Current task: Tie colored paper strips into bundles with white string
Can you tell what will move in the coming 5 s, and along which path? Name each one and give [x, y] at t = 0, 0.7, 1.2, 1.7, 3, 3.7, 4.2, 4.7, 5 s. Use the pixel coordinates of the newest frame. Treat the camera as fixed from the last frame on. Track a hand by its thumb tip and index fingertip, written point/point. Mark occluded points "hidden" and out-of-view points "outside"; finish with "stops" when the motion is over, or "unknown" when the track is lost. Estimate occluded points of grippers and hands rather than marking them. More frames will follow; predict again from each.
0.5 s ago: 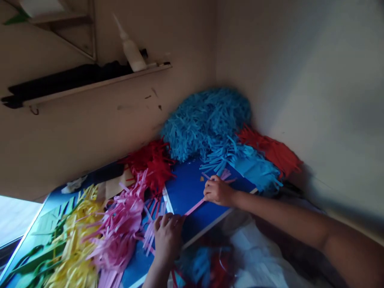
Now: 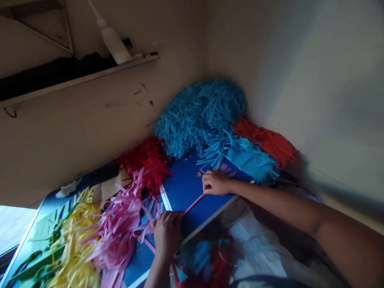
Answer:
pink fringed paper strip: [193, 205] [190, 205] [191, 226] [210, 248] [192, 262] [199, 273] [186, 264] [175, 239] [175, 236]
left hand: [181, 213]/[180, 216] [184, 212]/[192, 209] [182, 226]/[191, 224] [198, 240]/[201, 236] [185, 244]/[192, 242] [192, 245]/[196, 244] [181, 223]/[186, 221] [170, 205]/[172, 204] [169, 202]/[171, 202]
right hand: [204, 191]/[205, 191] [195, 200]/[197, 203] [191, 220]/[191, 223] [202, 237]/[207, 234] [189, 188]/[187, 187] [200, 237]/[199, 234] [186, 217]/[184, 219] [171, 202]/[173, 197] [170, 200]/[169, 198]

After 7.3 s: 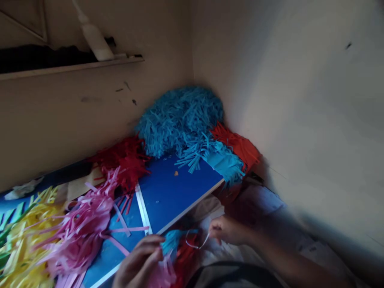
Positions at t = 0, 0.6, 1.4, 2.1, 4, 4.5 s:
pink fringed paper strip: [162, 273] [153, 265] [173, 270] outside outside hidden
white string: [200, 246] [232, 199] [193, 216] [167, 242] hidden hidden
left hand: [176, 249]/[173, 250] [198, 230]/[197, 236] [171, 238]/[173, 233] [158, 249]/[163, 245] [184, 256]/[188, 255] outside
right hand: [208, 236]/[207, 242] [314, 146]/[320, 144] [207, 201]/[206, 208] [173, 241]/[171, 248] unknown

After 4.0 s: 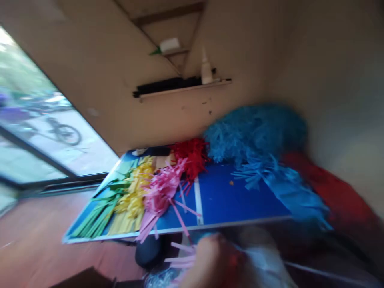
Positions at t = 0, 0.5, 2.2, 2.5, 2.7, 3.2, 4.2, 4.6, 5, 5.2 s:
light green fringed paper strip: hidden [100, 194] [98, 164] hidden hidden hidden [180, 187] [194, 191] [230, 197] [230, 196]
left hand: [233, 254]/[235, 257] [130, 190]/[129, 188] [78, 146]/[75, 148] unknown

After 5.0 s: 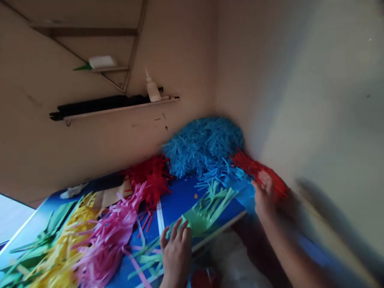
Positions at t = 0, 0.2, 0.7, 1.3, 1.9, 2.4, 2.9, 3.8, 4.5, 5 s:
light green fringed paper strip: [195, 220] [195, 219] [178, 217] [180, 225] [186, 230] [188, 228] [189, 227] [186, 224] stops
left hand: [187, 230]/[192, 229] [189, 226]/[193, 224] [191, 222]/[186, 213] [191, 250]/[192, 229] [176, 232]/[176, 239] [175, 231]/[175, 239] [176, 230]/[177, 228] [177, 233]/[179, 234] [174, 226]/[174, 227] [182, 227]/[182, 227]
right hand: [247, 181]/[245, 173] [209, 224]/[204, 211] [197, 201]/[190, 202] [194, 236]/[187, 238] [195, 220]/[201, 222] [198, 219]/[203, 222] [202, 210]/[204, 210] [197, 219]/[199, 221] [196, 213]/[197, 211] [188, 221]/[190, 221]

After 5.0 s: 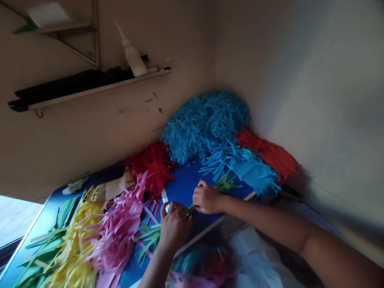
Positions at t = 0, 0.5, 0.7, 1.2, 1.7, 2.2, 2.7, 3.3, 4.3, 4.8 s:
light green fringed paper strip: [191, 210] [194, 210] [193, 211] [193, 210] [192, 210] [196, 212] [197, 210] [193, 209] [205, 272] [196, 263]
left hand: [189, 214]/[189, 213] [181, 222]/[184, 223] [181, 219]/[181, 222] [179, 220]/[188, 215] [187, 211]/[189, 214] [182, 223]/[184, 224] [183, 216]/[184, 219] [189, 213]/[193, 216] [203, 255]/[206, 249] unknown
right hand: [195, 207]/[197, 207] [205, 203]/[207, 204] [205, 201]/[207, 201] [203, 201]/[202, 200] [192, 208]/[193, 206] [208, 202]/[209, 202] [208, 200]/[210, 199] [194, 207]/[198, 209] [206, 254]/[207, 247] [188, 169]/[187, 169]

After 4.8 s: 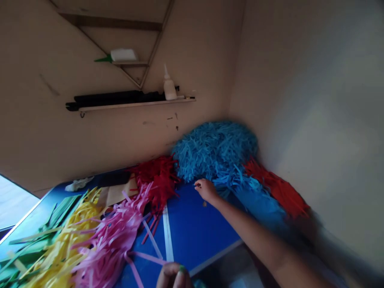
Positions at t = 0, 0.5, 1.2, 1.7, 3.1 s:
light green fringed paper strip: outside [190, 285] outside outside outside
right hand: [195, 187]/[194, 186] [195, 217]/[193, 214] [218, 273]/[215, 271] [220, 279]/[216, 272] outside

